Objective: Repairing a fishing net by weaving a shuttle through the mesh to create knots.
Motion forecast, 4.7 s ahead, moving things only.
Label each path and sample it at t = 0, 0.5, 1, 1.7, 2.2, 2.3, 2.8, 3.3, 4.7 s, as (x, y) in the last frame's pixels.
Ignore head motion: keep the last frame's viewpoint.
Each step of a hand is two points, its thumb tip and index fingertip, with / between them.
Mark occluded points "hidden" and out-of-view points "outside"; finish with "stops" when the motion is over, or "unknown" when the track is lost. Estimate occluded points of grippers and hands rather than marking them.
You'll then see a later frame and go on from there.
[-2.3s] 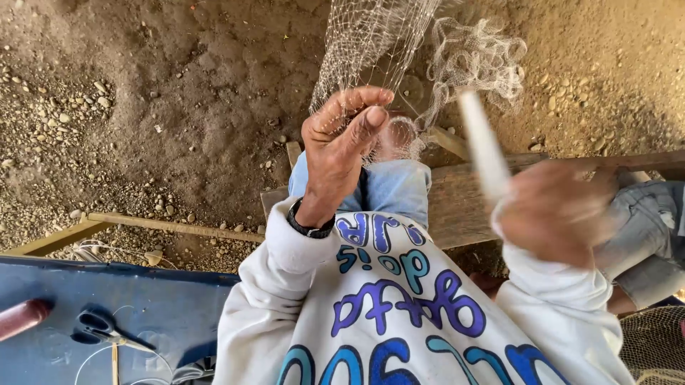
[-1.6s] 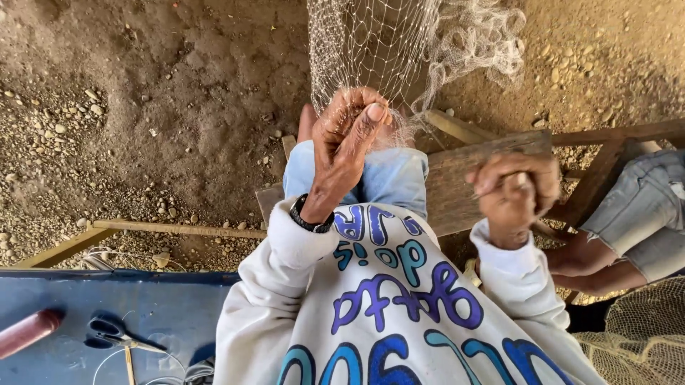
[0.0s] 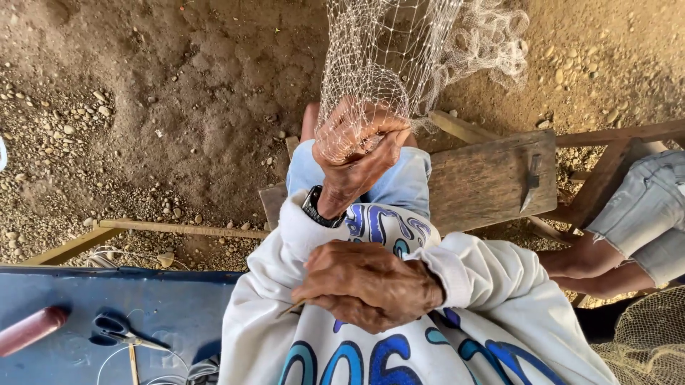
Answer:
white fishing net: (377, 62) (372, 45) (367, 46) (367, 50) (378, 58) (380, 60) (392, 65) (384, 65) (382, 67)
wooden netting shuttle: (294, 307) (439, 94) (420, 100) hidden hidden hidden (388, 197) stops
left hand: (395, 135)/(404, 131) (397, 112)/(392, 107) (393, 116)/(388, 108) (394, 108)/(395, 91) (398, 117)/(403, 103) (410, 126)/(405, 109) (421, 128)/(414, 119) (411, 117)/(407, 112) (324, 127)/(376, 119)
right hand: (323, 302)/(300, 290) (470, 74)/(461, 76) (433, 96)/(429, 91) (472, 251)/(430, 230) (424, 210)/(412, 199) (417, 210)/(406, 200) (389, 203)/(389, 186) (399, 205)/(395, 196) (399, 206)/(389, 178)

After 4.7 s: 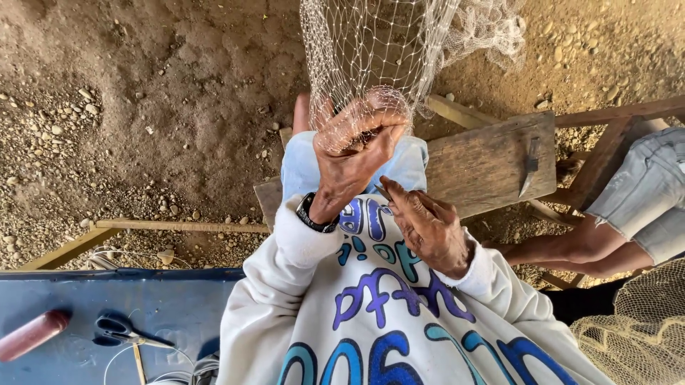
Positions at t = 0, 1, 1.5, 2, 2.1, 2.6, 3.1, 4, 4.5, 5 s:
white fishing net: (370, 56) (346, 36) (348, 36) (348, 36) (348, 31) (367, 47) (301, 35) (313, 42) (313, 45) (317, 50)
wooden netting shuttle: (385, 195) (561, 5) (412, 86) (385, 80) (387, 160) hidden hidden (420, 113) (416, 148) (488, 136)
left hand: (312, 122)/(367, 110) (374, 100)/(381, 99) (381, 103)/(375, 101) (374, 103)/(377, 92) (356, 96)/(374, 91) (278, 106)/(333, 75) (327, 86)/(343, 74) (330, 84)/(344, 73) (330, 79)/(338, 90) (348, 93)/(358, 98)
right hand: (393, 204)/(380, 176) (580, 43)/(526, 26) (427, 72)/(426, 68) (376, 127)/(392, 133) (396, 215)/(399, 213) (394, 223)/(376, 212) (510, 166)/(491, 154) (371, 127)/(377, 117) (378, 126)/(371, 126) (507, 112)/(486, 101)

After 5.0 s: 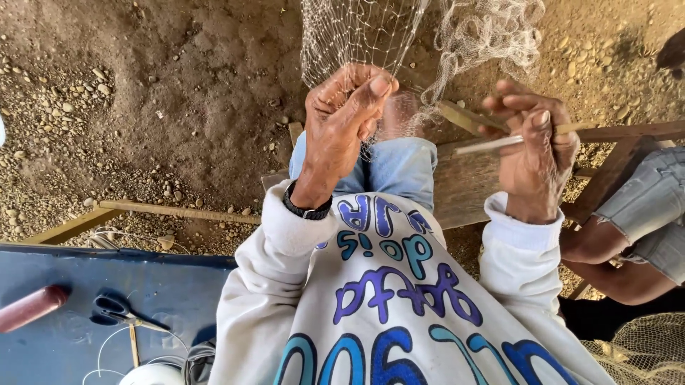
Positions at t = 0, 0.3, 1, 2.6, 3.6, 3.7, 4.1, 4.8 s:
white fishing net: (356, 37) (352, 37) (378, 37) (357, 60) (344, 66) (349, 69) (299, 44) (272, 35)
wooden netting shuttle: (514, 139) (527, 145) hidden (414, 147) (422, 150) (414, 142) (430, 142) (487, 126)
left hand: (383, 83)/(390, 90) (371, 82)/(380, 91) (440, 89)/(460, 74) (304, 29)/outside (314, 50)/(324, 53) (320, 54)/(333, 55) (303, 79)/(311, 67) (281, 56)/(288, 51)
right hand: (535, 116)/(513, 104) (531, 143)/(525, 136) (419, 124)/(402, 126) (415, 149)/(393, 133) (424, 160)/(410, 139) (419, 155)/(410, 131) (430, 152)/(420, 128) (525, 112)/(519, 98)

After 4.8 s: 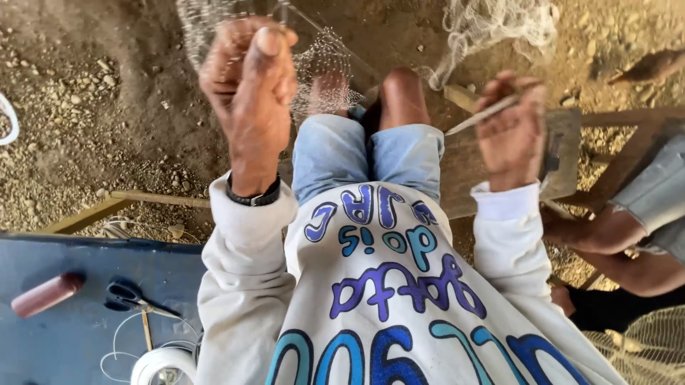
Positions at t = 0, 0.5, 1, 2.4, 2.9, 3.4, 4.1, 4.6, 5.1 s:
white fishing net: (252, 21) (268, 14) (306, 15) outside outside outside outside outside outside
wooden netting shuttle: (490, 111) (498, 102) (381, 125) hidden (447, 307) (409, 353) (456, 73) (418, 80) (527, 123)
left hand: (263, 44)/(271, 38) (301, 51)/(317, 37) (345, 70)/(353, 47) (331, 63)/(365, 35) (427, 26)/(426, 9) (429, 62)/(429, 42) (400, 58)/(423, 54) (408, 71)/(426, 48) (430, 78)/(429, 44)
right hand: (530, 96)/(524, 81) (528, 86)/(512, 67) (380, 111)/(380, 102) unknown

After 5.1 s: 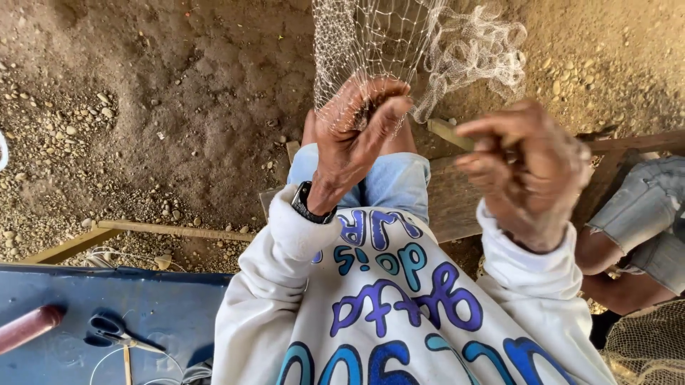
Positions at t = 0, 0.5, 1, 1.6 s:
white fishing net: (370, 48) (366, 47) (347, 49) (348, 51)
wooden netting shuttle: (487, 150) (424, 126) (466, 95) (450, 69)
left hand: (405, 114)/(403, 87) (406, 121)/(386, 88) (373, 106)/(379, 92) (373, 103)/(379, 98)
right hand: (488, 137)/(476, 130) (382, 146)/(413, 116) (445, 86)/(434, 88) (422, 66)/(420, 67)

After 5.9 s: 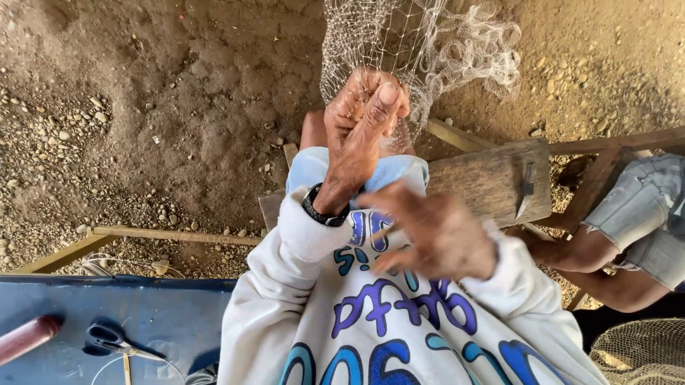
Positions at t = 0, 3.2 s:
white fishing net: (377, 43) (312, 32)
wooden netting shuttle: (391, 230) (648, 154)
left hand: (389, 93)/(396, 106) (320, 63)/(332, 55)
right hand: (376, 254)/(359, 208) (631, 105)/(625, 99)

